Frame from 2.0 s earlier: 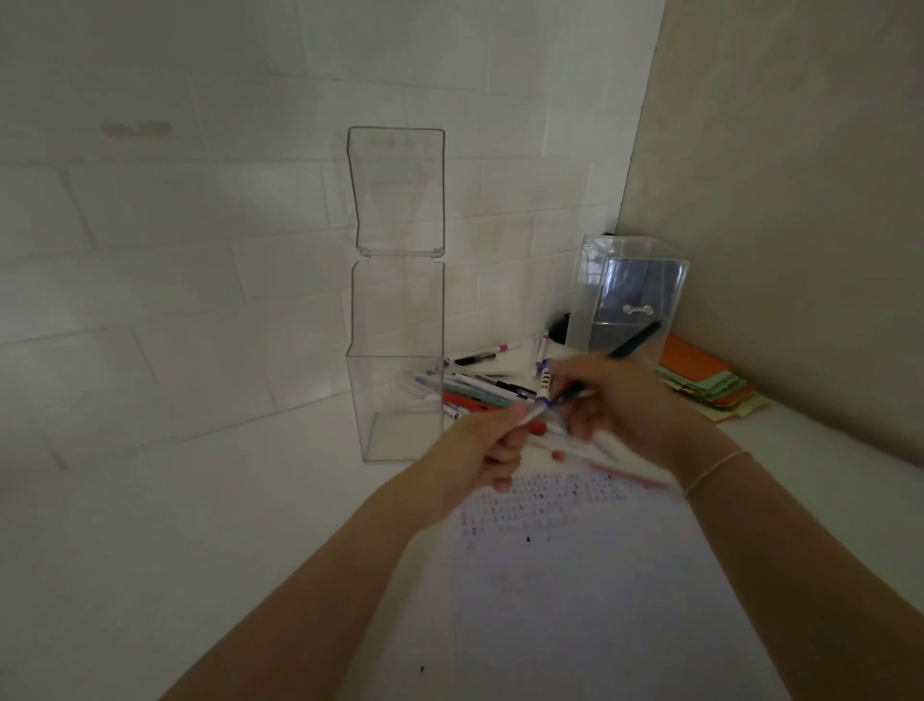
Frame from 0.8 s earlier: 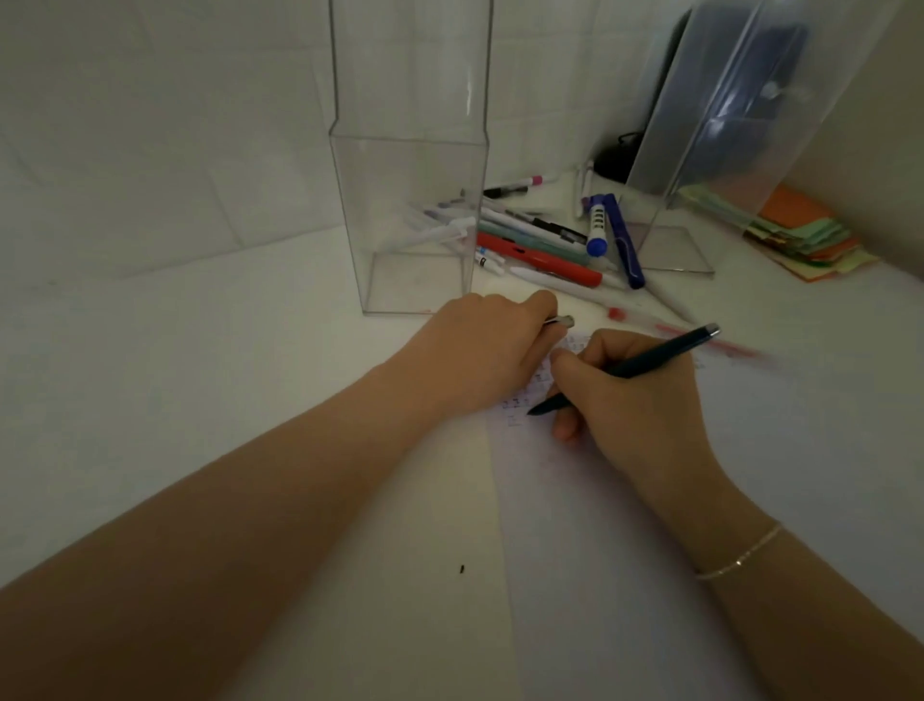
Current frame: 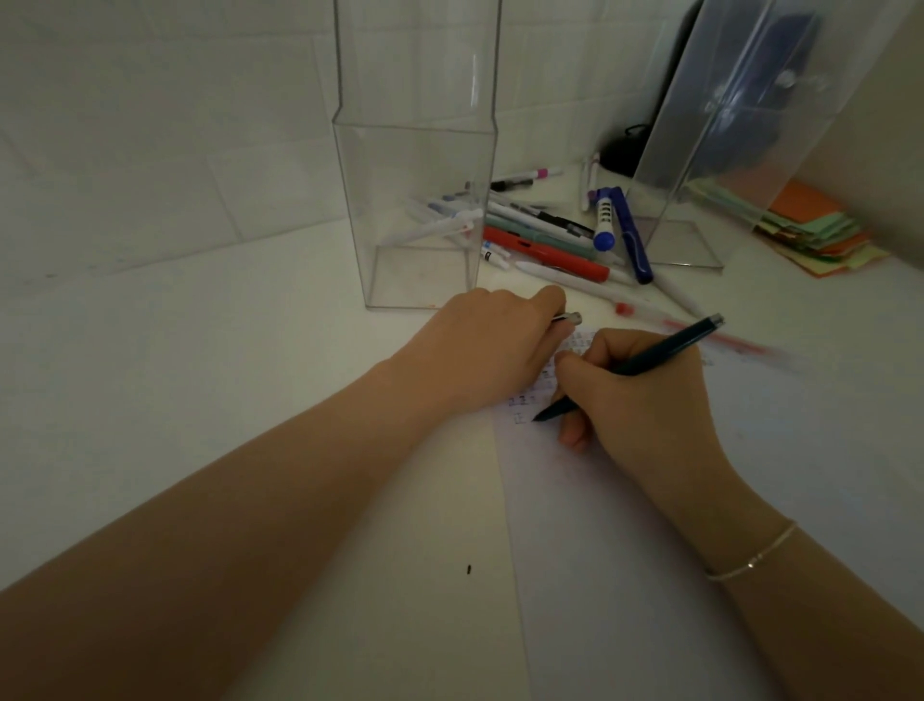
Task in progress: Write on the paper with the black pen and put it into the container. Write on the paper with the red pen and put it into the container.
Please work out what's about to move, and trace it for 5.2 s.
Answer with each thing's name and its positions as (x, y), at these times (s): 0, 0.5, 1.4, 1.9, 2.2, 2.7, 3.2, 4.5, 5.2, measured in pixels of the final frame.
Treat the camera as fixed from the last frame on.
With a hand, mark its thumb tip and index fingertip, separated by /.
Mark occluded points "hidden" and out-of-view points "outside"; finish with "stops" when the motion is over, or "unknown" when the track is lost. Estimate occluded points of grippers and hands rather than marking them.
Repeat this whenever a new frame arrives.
black pen with silver cap: (630, 369) (737, 354) (696, 346) (857, 333) outside hidden hidden hidden hidden
translucent red gel pen: (700, 334) hidden hidden hidden hidden hidden hidden (671, 242) (782, 247)
left hand: (571, 317)/(547, 310) (572, 311)/(558, 307) (589, 330)/(595, 327) (712, 318)/(798, 369) outside outside outside (626, 290)/(623, 299) (635, 271)/(661, 306)
right hand: (558, 359)/(563, 390) (648, 285)/(653, 315) (654, 279)/(637, 313) (782, 250)/(742, 300) unknown

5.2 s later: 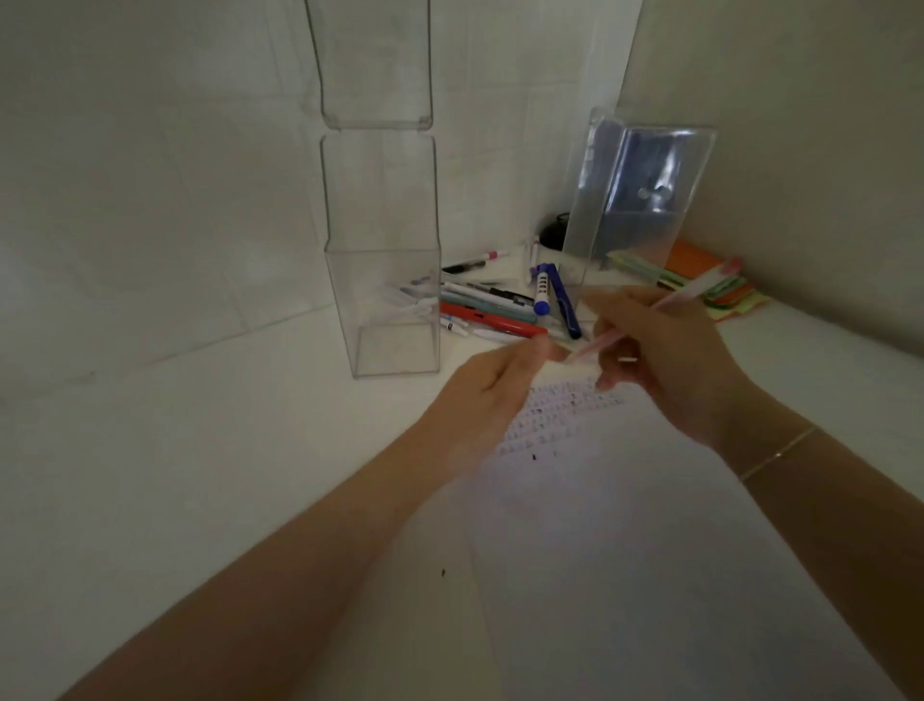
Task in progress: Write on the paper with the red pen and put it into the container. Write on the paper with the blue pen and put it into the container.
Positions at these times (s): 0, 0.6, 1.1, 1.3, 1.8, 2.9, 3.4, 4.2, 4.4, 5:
translucent red gel pen: (653, 311) (597, 396) (579, 402) (579, 400) (576, 402) (626, 398) (595, 391) (530, 439) (506, 423) (757, 191)
left hand: (543, 338)/(569, 360) (519, 391)/(509, 380) (514, 387)/(511, 378) (513, 387)/(511, 377) (513, 387)/(509, 377) (519, 387)/(521, 387) (518, 382)/(519, 394) (514, 343)/(500, 383) (496, 318)/(502, 340) (660, 230)/(622, 165)
right hand: (583, 293)/(587, 324) (518, 374)/(516, 395) (495, 416)/(499, 443) (496, 415)/(496, 445) (495, 418)/(495, 449) (563, 352)/(564, 377) (573, 343)/(533, 368) (473, 397)/(470, 401) (500, 393)/(477, 377) (679, 138)/(728, 57)

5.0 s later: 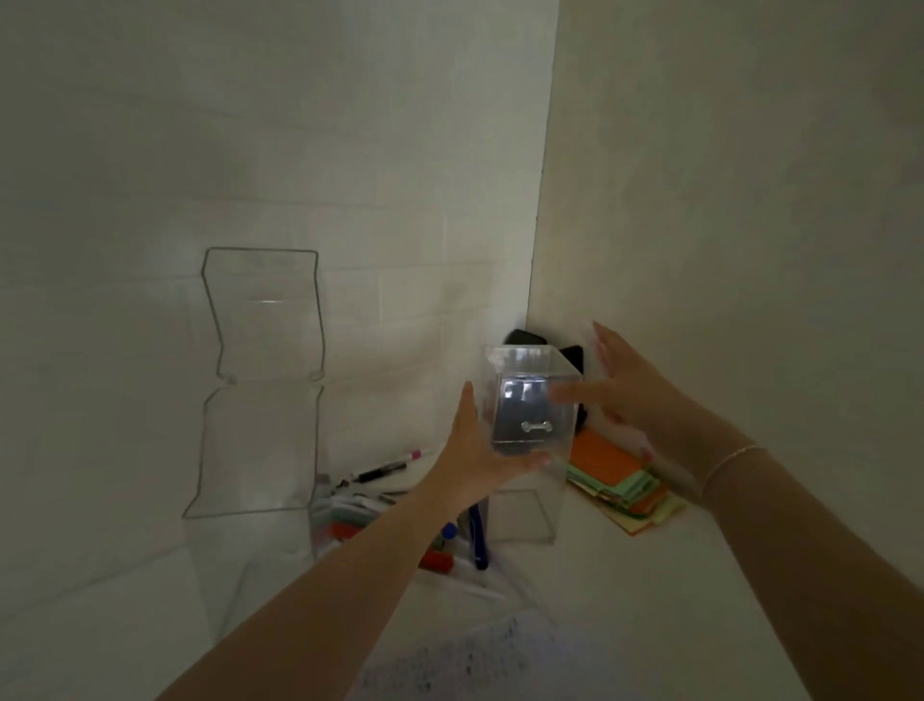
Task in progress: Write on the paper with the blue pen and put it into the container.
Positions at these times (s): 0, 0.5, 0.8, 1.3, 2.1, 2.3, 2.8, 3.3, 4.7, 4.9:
translucent red gel pen: (624, 426) (604, 374) (575, 314) (562, 361) (528, 492) stops
blue fountain pen: (476, 535) (476, 535) (476, 535) (476, 535) (476, 535) (471, 504) (482, 447) (535, 479) (434, 683) outside
clear hinged container lid with bow handle: (536, 409) (538, 394) (539, 311) (529, 298) stops
left hand: (547, 458)/(511, 393) (552, 454)/(522, 400) (551, 452)/(518, 407) (553, 453)/(520, 406) (508, 524)/(469, 499) (473, 522)/(457, 497) (457, 462)/(459, 480) (413, 578)/(404, 592) (398, 644)/(370, 657) (402, 639)/(380, 634)
right hand: (541, 389)/(579, 317) (548, 370)/(546, 354) (551, 265)/(550, 288) (567, 299)/(555, 318) (513, 411)/(512, 426) (519, 385)/(511, 398) (455, 437)/(482, 464) (492, 445)/(490, 467) (377, 688)/outside (359, 675)/(370, 690)

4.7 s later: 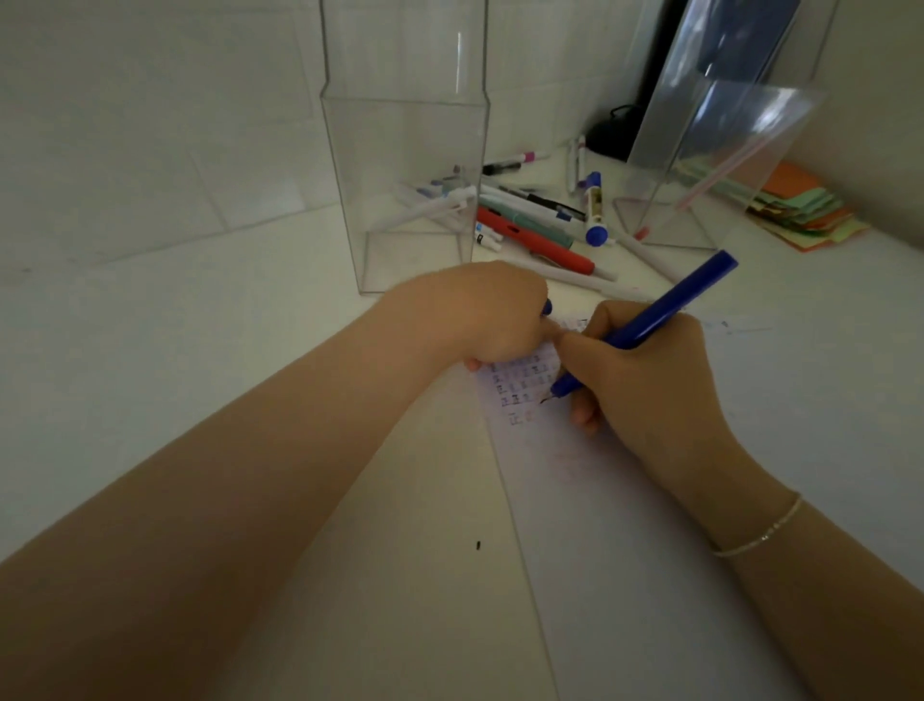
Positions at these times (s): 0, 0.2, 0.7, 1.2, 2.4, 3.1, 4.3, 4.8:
blue fountain pen: (642, 325) (677, 322) (645, 340) (640, 339) (690, 293) hidden hidden hidden
left hand: (555, 313)/(520, 326) (564, 306)/(541, 299) (563, 303)/(534, 287) (562, 304)/(534, 287) (579, 324)/(552, 319) outside outside (889, 300)/outside
right hand: (553, 337)/(566, 359) (565, 305)/(566, 326) (557, 335)/(571, 370) (559, 341)/(569, 375) (620, 280)/(619, 298) outside outside outside

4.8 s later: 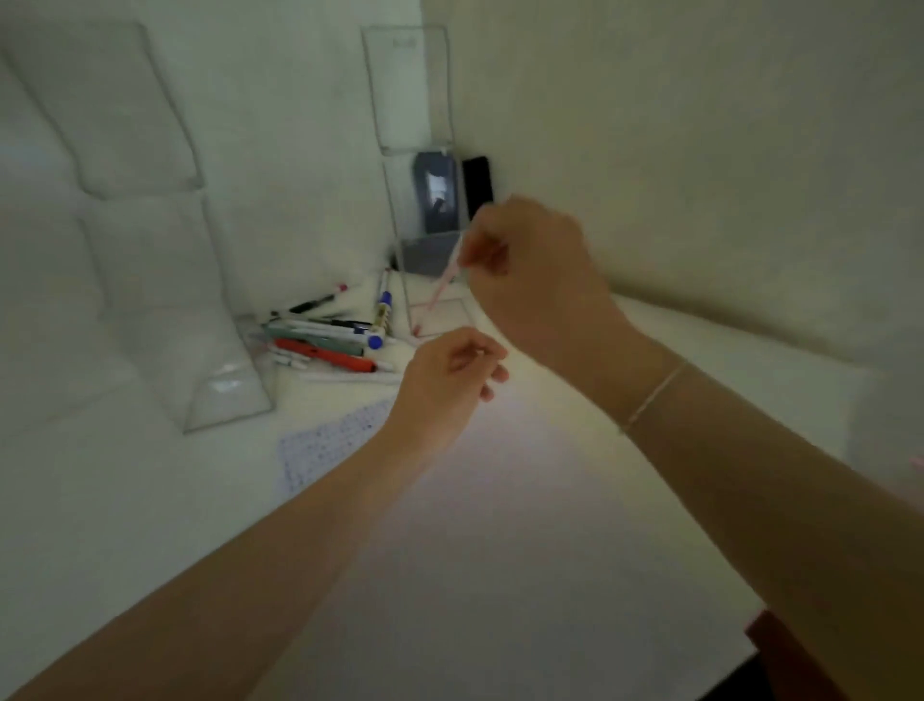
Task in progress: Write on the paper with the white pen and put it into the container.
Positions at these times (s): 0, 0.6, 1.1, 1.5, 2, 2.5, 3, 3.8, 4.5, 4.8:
white retractable pen: (354, 377) (334, 377) (341, 325) (353, 345) (328, 359) (409, 354) (398, 341) (419, 405) (416, 404) (412, 401)
left hand: (487, 351)/(504, 358) (317, 421)/(329, 429) (310, 396)/(317, 368) (301, 391)/(324, 385) (303, 387)/(316, 404) (324, 481)/(353, 449) (356, 460)/(378, 438) (334, 443)/(356, 431) stops
right hand: (487, 259)/(461, 259) (338, 366)/(334, 351) (320, 302)/(323, 322) (274, 369)/(297, 372) (350, 305)/(370, 255) (400, 267)/(396, 302) (396, 278)/(376, 320) (347, 441)/(358, 467) stops

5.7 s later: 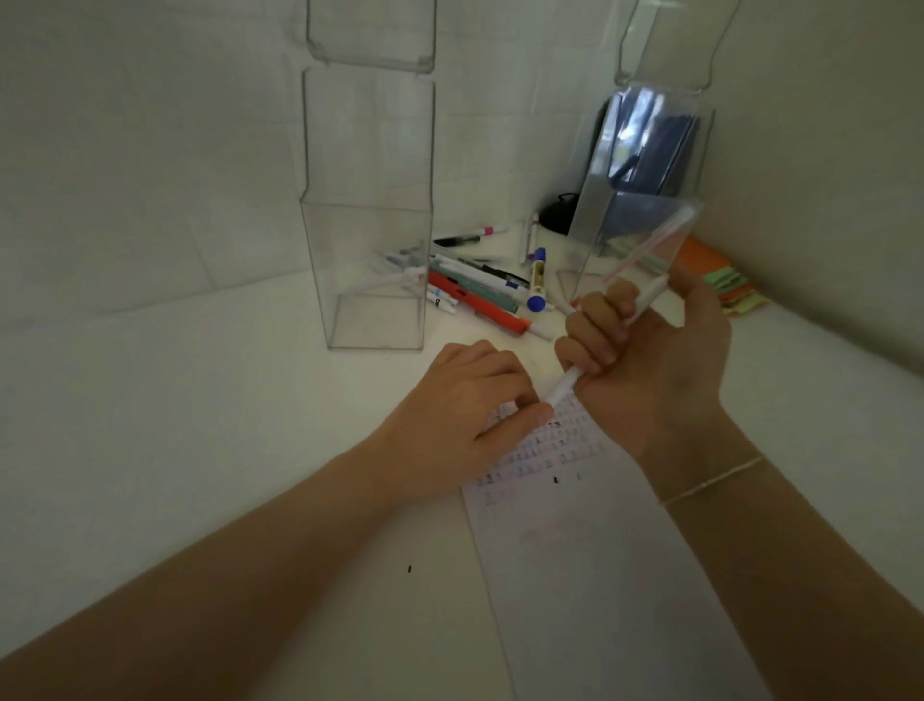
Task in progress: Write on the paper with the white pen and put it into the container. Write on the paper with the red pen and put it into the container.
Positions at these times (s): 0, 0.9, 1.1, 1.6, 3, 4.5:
white retractable pen: (606, 340) (370, 164) (372, 235) (382, 278) stops
solid red fountain pen: (478, 304) (478, 304) (478, 304) (478, 304) (481, 276) (609, 402)
left hand: (551, 402)/(531, 410) (546, 423)/(563, 394) (547, 425)/(566, 390) (546, 429)/(564, 390) (498, 313)/(502, 315) (520, 389)/(493, 391)
right hand: (659, 267)/(635, 318) (344, 83)/(336, 54) (351, 184)/(354, 179) (466, 258)/(478, 261) (428, 293)/(470, 280) (542, 406)/(554, 434)

